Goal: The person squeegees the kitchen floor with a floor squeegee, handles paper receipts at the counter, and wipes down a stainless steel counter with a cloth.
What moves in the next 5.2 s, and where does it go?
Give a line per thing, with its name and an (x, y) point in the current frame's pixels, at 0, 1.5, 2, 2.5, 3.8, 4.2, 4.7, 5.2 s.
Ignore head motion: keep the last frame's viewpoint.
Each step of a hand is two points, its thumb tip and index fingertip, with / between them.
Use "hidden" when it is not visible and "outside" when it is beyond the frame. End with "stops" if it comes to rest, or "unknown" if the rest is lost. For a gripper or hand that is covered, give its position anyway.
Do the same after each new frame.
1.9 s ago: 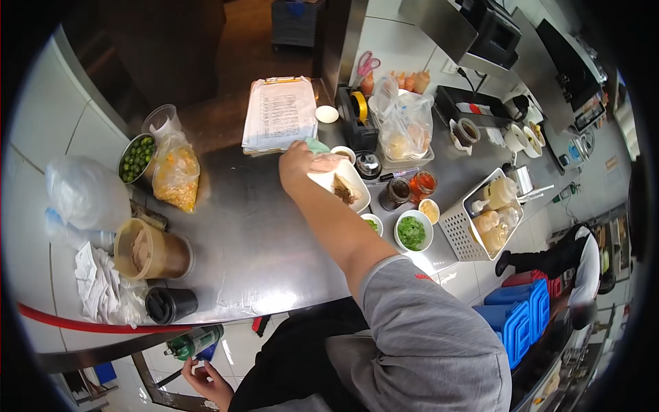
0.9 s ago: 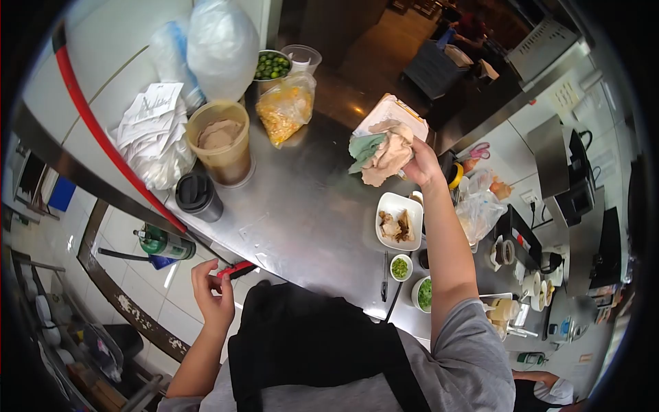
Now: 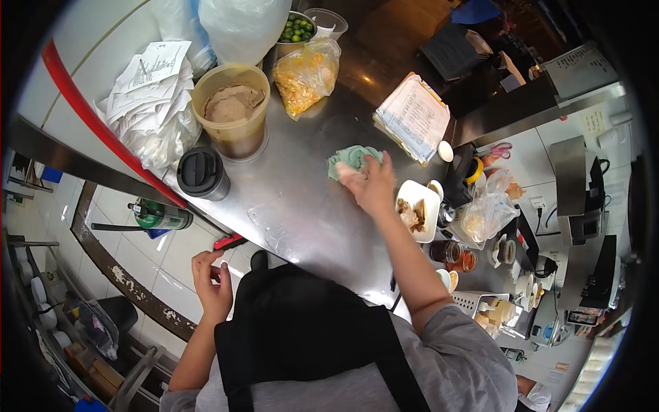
green and beige cloth: (353, 167) (365, 265) (407, 175) (352, 221) (362, 218) (357, 234) (398, 217) (396, 226)
white square dish with chicken: (416, 211) (407, 212) (301, 185) stops
small white cup of brown sauce: (436, 190) (436, 190) (436, 190) (436, 190) (406, 198) (431, 181) stops
left hand: (223, 266)/(220, 254) (392, 209)/(388, 204) (278, 196)/(279, 187) (273, 198)/(272, 190) (370, 241)/(380, 207) (367, 259)/(379, 226) (397, 240)/(414, 221) (393, 250)/(411, 235)
right hand: (349, 178)/(363, 160) (355, 281)/(365, 261) (395, 179)/(411, 174) (357, 228)/(371, 193) (410, 216)/(410, 186) (424, 218)/(429, 213) (393, 296)/(401, 293) (380, 291)/(383, 279)

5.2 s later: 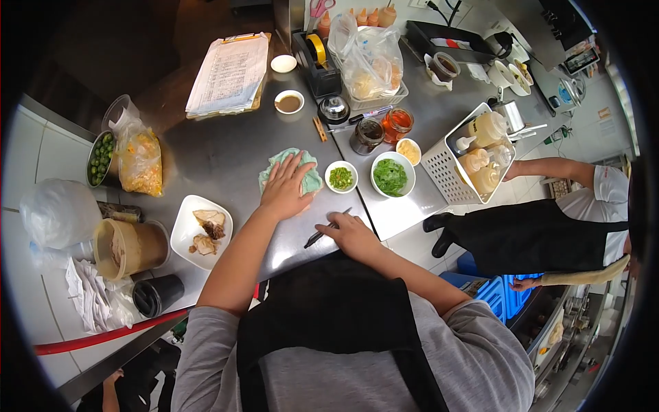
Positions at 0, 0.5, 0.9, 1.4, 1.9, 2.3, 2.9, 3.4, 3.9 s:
green and beige cloth: (290, 175) (289, 190) (314, 201) (243, 199) (350, 219) (340, 226) (268, 263) (212, 287) (218, 281)
white square dish with chicken: (202, 232) (202, 232) (202, 232) (202, 232) (202, 232) (202, 232) (202, 232) (199, 233) (235, 178)
black pen: (325, 230) (336, 175) (330, 159) (323, 159) (309, 151) (302, 151) (299, 223) stops
small white bowl of chopped green onions: (341, 177) (339, 177) (341, 172) (332, 172) (319, 165) stops
left hand: (311, 193)/(312, 165) (309, 211)/(311, 181) (331, 228)/(340, 199) (267, 207)/(250, 187) (357, 236)/(365, 212) (331, 245)/(348, 233) (277, 279)/(282, 266) (225, 299)/(216, 284) (236, 289)/(221, 275)
right hand: (336, 236)/(327, 224) (345, 202)/(341, 170) (347, 193)/(345, 154) (338, 194)/(339, 154) (324, 186)/(325, 145) (319, 181)/(330, 138) (354, 189)/(353, 183) (221, 226)/(225, 212) (266, 215)/(265, 211)

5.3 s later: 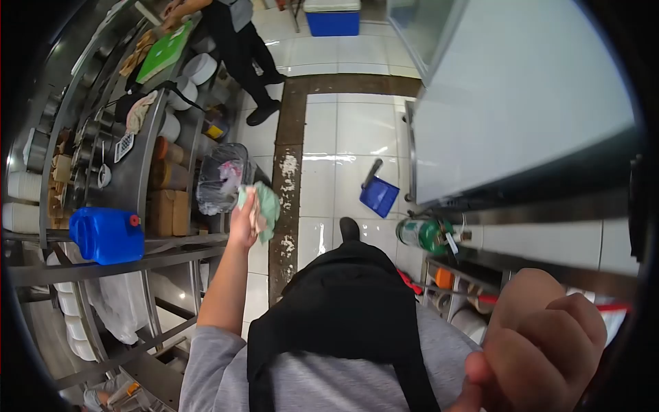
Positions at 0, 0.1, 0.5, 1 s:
green and beige cloth: (259, 210) (245, 224) (211, 251) (259, 15)
left hand: (250, 197)/(256, 196) (236, 207)/(240, 208) (205, 232)/(207, 237) (261, 9)/(262, 12)
right hand: (487, 369)/(496, 341) (525, 253)/(524, 201) outside outside

